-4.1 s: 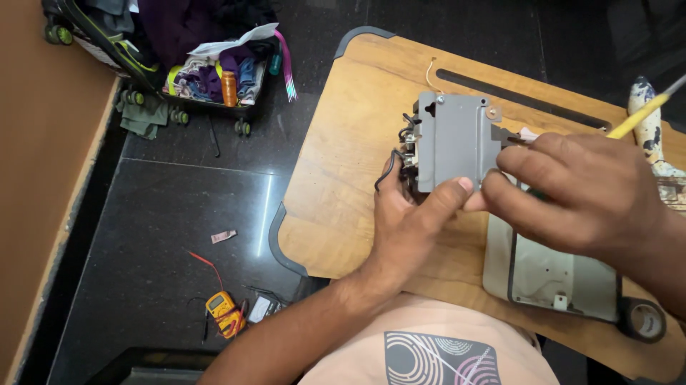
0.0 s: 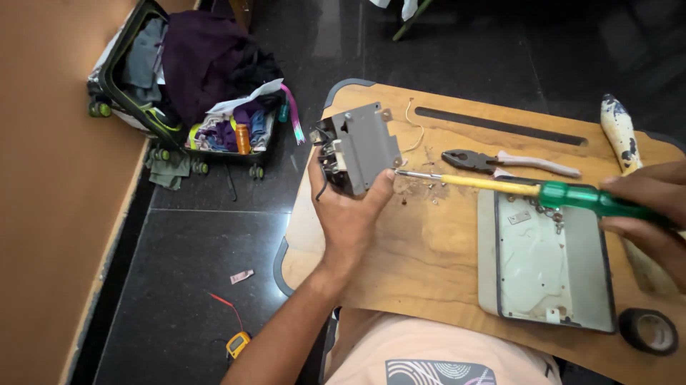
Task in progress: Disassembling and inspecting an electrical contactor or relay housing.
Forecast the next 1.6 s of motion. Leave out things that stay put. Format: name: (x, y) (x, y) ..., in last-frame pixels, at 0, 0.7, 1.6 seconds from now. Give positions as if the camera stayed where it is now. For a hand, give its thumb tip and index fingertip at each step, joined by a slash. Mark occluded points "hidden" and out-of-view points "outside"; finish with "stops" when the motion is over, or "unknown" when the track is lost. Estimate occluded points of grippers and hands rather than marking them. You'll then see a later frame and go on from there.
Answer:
screwdriver with green handle and yellow shaft: (532, 192) (506, 196) (498, 205)
right hand: (607, 216)/(605, 178) (550, 208)/(552, 193) (509, 227)/(523, 205)

